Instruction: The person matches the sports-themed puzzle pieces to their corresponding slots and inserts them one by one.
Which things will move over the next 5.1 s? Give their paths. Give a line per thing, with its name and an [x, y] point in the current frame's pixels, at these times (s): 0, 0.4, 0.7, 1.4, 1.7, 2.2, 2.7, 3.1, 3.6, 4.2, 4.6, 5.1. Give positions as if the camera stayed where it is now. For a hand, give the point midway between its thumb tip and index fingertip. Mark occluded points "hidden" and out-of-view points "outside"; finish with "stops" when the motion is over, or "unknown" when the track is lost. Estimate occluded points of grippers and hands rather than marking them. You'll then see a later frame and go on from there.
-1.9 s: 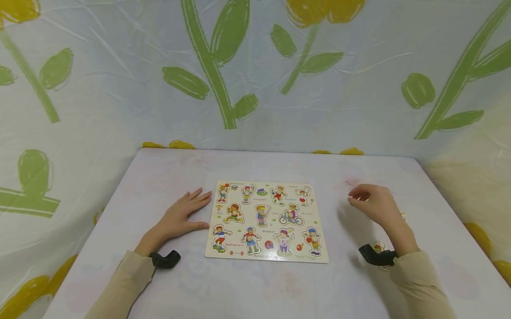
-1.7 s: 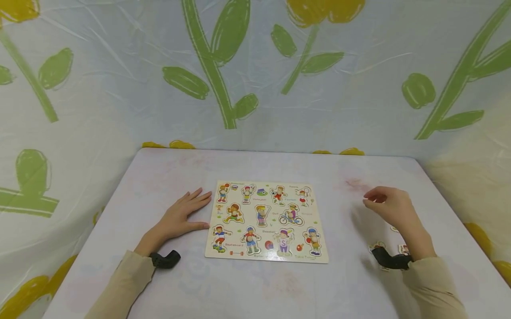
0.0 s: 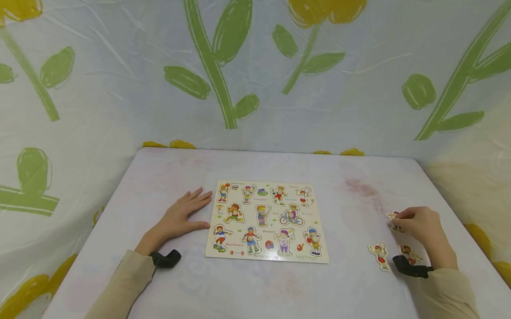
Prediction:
baseball player puzzle piece: [397, 222] [393, 217] [386, 211] [357, 200] [342, 200] [321, 207] [301, 217] [292, 224] [285, 241] stops
right hand: [405, 223] [401, 218] [393, 211] [365, 201] [350, 201] [328, 208] [311, 219] [302, 228] [296, 240] [293, 243] [292, 242] [304, 234]

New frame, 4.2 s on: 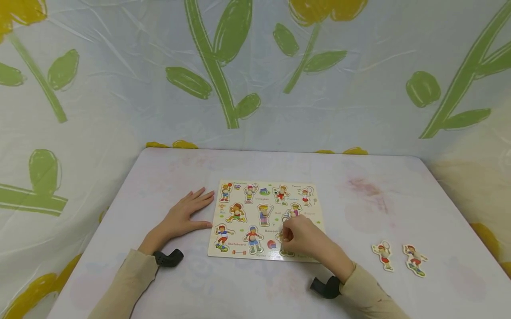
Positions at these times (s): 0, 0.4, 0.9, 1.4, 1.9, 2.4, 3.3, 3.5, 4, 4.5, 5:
tennis player puzzle piece: [383, 256] [383, 256] [383, 256] [383, 256] [383, 256] [383, 256] [383, 256] [382, 255] [375, 239] [353, 219] [326, 207]
right hand: [295, 243] [294, 242] [306, 234] [345, 226] [378, 231] [390, 253] [391, 256] [391, 254] [381, 239] [360, 221] [331, 208]

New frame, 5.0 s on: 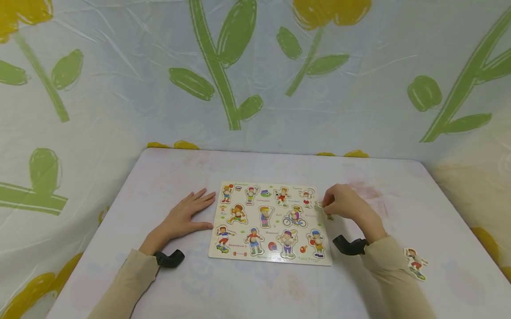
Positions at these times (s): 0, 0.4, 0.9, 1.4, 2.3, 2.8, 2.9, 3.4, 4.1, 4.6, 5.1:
tennis player puzzle piece: [327, 209] [311, 203] [307, 198] stops
right hand: [332, 210] [318, 206] [315, 199] [314, 199] [323, 198] [346, 208] [353, 210] [386, 223] [418, 248] [421, 259] [422, 259]

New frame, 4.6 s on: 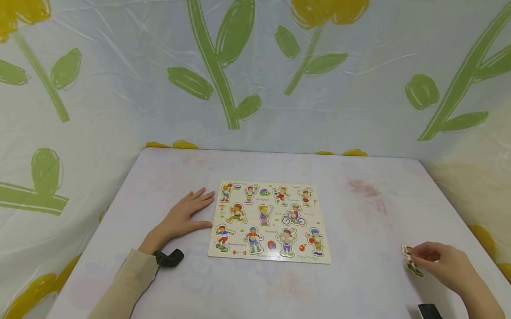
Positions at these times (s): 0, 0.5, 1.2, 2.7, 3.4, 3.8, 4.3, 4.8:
skateboarder puzzle piece: [413, 261] [413, 260] [402, 253] [343, 225] [322, 218] [303, 215] [284, 215] [266, 219]
right hand: [419, 256] [420, 256] [410, 248] [351, 222] [329, 215] [313, 213] [291, 213] [275, 217]

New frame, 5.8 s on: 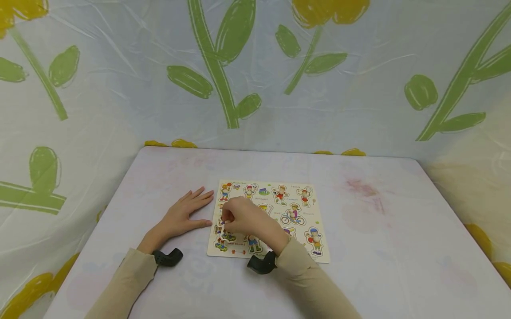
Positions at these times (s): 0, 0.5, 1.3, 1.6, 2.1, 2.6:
skateboarder puzzle piece: [228, 228] [223, 236] stops
right hand: [236, 224] [233, 234] [231, 234] [229, 231] [234, 220] [254, 211]

